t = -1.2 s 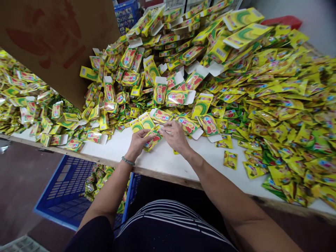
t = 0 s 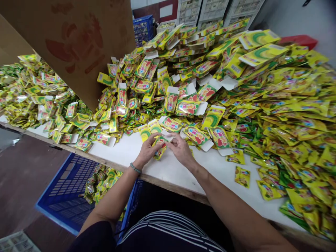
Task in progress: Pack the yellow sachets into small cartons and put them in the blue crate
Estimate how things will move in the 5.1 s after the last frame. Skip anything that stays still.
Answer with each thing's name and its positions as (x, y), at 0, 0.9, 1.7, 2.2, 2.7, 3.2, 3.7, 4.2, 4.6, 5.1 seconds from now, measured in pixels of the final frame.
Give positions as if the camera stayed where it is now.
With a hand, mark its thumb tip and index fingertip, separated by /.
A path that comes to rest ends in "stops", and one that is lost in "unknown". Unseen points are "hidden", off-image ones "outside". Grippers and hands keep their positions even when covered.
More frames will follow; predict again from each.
small yellow-green carton: (155, 128) (155, 128) (155, 131) (138, 137) (132, 135) (142, 141) (159, 148) (169, 146) (171, 149) (172, 150)
small bunch of yellow sachets: hidden hidden hidden hidden (148, 114) (162, 128) (175, 140) (180, 139) (180, 140) (179, 144)
left hand: (164, 143)/(162, 136) (163, 142)/(158, 137) (121, 170)/(121, 165) (147, 135)/(144, 136) (136, 132)/(133, 131) (147, 136)/(147, 133) (165, 142)/(164, 138) (168, 141)/(166, 137) (171, 145)/(170, 137) (171, 145)/(171, 139)
right hand: (164, 142)/(163, 140) (166, 142)/(164, 142) (158, 141)/(160, 138) (144, 149)/(142, 143) (145, 121)/(146, 116) (163, 129)/(167, 128) (178, 138)/(179, 137) (184, 139)/(184, 140) (179, 139)/(177, 134) (181, 138)/(176, 140)

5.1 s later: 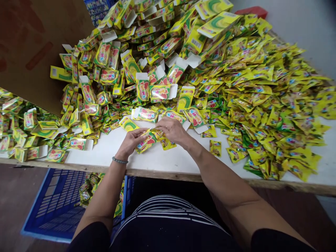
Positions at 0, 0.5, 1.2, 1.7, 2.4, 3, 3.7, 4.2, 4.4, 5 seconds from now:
small yellow-green carton: (146, 142) (147, 144) (146, 143) (145, 142) (146, 141) (146, 141) (141, 139) (145, 141) (146, 148) (144, 161)
left hand: (148, 137)/(149, 130) (149, 137)/(150, 132) (149, 136)/(150, 129) (148, 135)/(149, 128) (148, 133)/(148, 129) (148, 133)/(148, 128) (142, 128)/(141, 124) (145, 130)/(143, 123) (146, 137)/(145, 131) (141, 154)/(140, 147)
right hand: (158, 127)/(154, 130) (155, 133)/(153, 125) (158, 127)/(165, 127) (157, 132)/(160, 132) (153, 127)/(155, 124) (154, 126)/(155, 128) (145, 130)/(147, 130) (143, 131)/(143, 131) (143, 137)/(143, 137) (144, 153)/(144, 147)

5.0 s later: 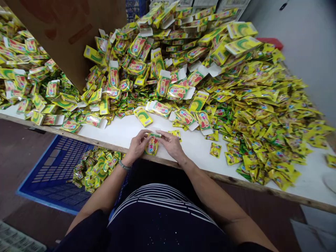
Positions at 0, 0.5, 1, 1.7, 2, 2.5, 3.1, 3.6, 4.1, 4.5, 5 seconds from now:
small yellow-green carton: (143, 116) (143, 116) (143, 116) (143, 116) (143, 116) (143, 116) (143, 116) (143, 118) (129, 126) (124, 129) (137, 134)
left hand: (153, 137)/(151, 133) (154, 138)/(150, 134) (151, 138)/(148, 135) (152, 140)/(147, 133) (152, 140)/(151, 131) (151, 141)/(148, 132) (156, 142)/(154, 130) (87, 154)/(85, 150) (126, 121)/(124, 120) (123, 124)/(119, 122) (139, 128)/(137, 125)
right hand: (155, 138)/(154, 133) (155, 137)/(155, 137) (154, 138)/(157, 137) (152, 135)/(151, 135) (153, 136)/(153, 136) (150, 137)/(147, 134) (155, 137)/(152, 129) (146, 122)/(146, 118) (128, 119)/(128, 123) (130, 105)/(127, 104) (158, 118)/(160, 116)

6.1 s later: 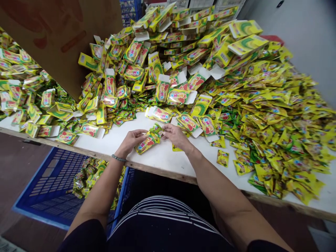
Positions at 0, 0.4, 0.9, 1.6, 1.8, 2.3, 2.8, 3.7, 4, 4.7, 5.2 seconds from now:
green-yellow sachet: hidden hidden hidden (169, 128) (169, 128) (156, 136) (158, 138) (154, 132) hidden hidden hidden
left hand: (149, 137)/(148, 132) (147, 135)/(146, 131) (152, 137)/(151, 134) (150, 135)/(147, 132) (149, 135)/(147, 132) (152, 139)/(151, 135) (152, 139)/(153, 135) (153, 140)/(153, 135) (151, 136)/(147, 129) (147, 132)/(144, 128) (146, 133)/(141, 129)
right hand: (159, 132)/(161, 130) (165, 126)/(169, 126) (157, 127)/(161, 130) (169, 125)/(171, 127) (165, 127)/(170, 129) (157, 137)/(159, 137) (160, 140)/(158, 139) (155, 136)/(152, 128) (152, 132)/(153, 122) (147, 133)/(147, 132) (146, 134)/(147, 135)

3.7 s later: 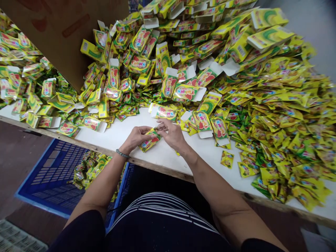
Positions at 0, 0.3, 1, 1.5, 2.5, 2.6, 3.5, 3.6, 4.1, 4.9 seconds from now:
small yellow-green carton: (150, 142) (149, 139) (147, 138) (147, 139) (145, 140) (143, 141) hidden hidden hidden hidden
small yellow-green carton: (165, 112) (165, 112) (165, 112) (165, 112) (165, 112) (165, 112) (127, 135) (127, 135) (129, 137) (132, 141)
green-yellow sachet: hidden hidden hidden hidden hidden hidden hidden hidden (143, 111) (136, 129)
left hand: (157, 137)/(157, 132) (155, 133)/(151, 125) (151, 128)/(147, 124) (150, 129)/(145, 124) (151, 128)/(149, 123) (147, 129)/(145, 124) (125, 128)/(120, 127) (124, 128)/(118, 128) (126, 130)/(123, 128) (130, 132)/(130, 131)
right hand: (159, 132)/(156, 124) (157, 128)/(157, 118) (152, 129)/(151, 128) (151, 130)/(151, 131) (151, 132)/(146, 128) (148, 133)/(144, 133) (139, 117)/(133, 112) (132, 114)/(124, 107) (145, 111)/(143, 110) (137, 127)/(135, 128)

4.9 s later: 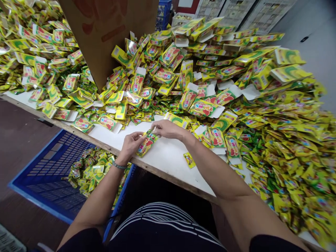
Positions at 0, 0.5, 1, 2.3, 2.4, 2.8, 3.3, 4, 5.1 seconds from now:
small yellow-green carton: (145, 146) (166, 146) (174, 146) (176, 142) (175, 141) (178, 138) (174, 138) (175, 140) hidden
small yellow-green carton: (177, 120) (177, 120) (177, 120) (177, 120) (177, 120) (177, 120) (177, 120) (177, 120) (169, 124)
green-yellow sachet: (152, 134) (177, 139) hidden hidden hidden hidden hidden hidden hidden
yellow sachet: (190, 160) (189, 152) (181, 139) hidden hidden hidden hidden hidden hidden
left hand: (149, 136)/(146, 135) (176, 139)/(171, 137) (184, 139)/(178, 137) (184, 132)/(177, 125) (184, 132)/(177, 125) (184, 133)/(175, 126) (181, 130)/(176, 126) (181, 133)/(177, 130) (148, 140)/(145, 138)
right hand: (154, 132)/(152, 133) (187, 153)/(194, 155) (183, 140)/(192, 145) (184, 134)/(183, 128) (184, 134)/(184, 128) (188, 132)/(183, 130) (187, 132)/(180, 126) (186, 135)/(179, 131) (164, 128)/(167, 122)

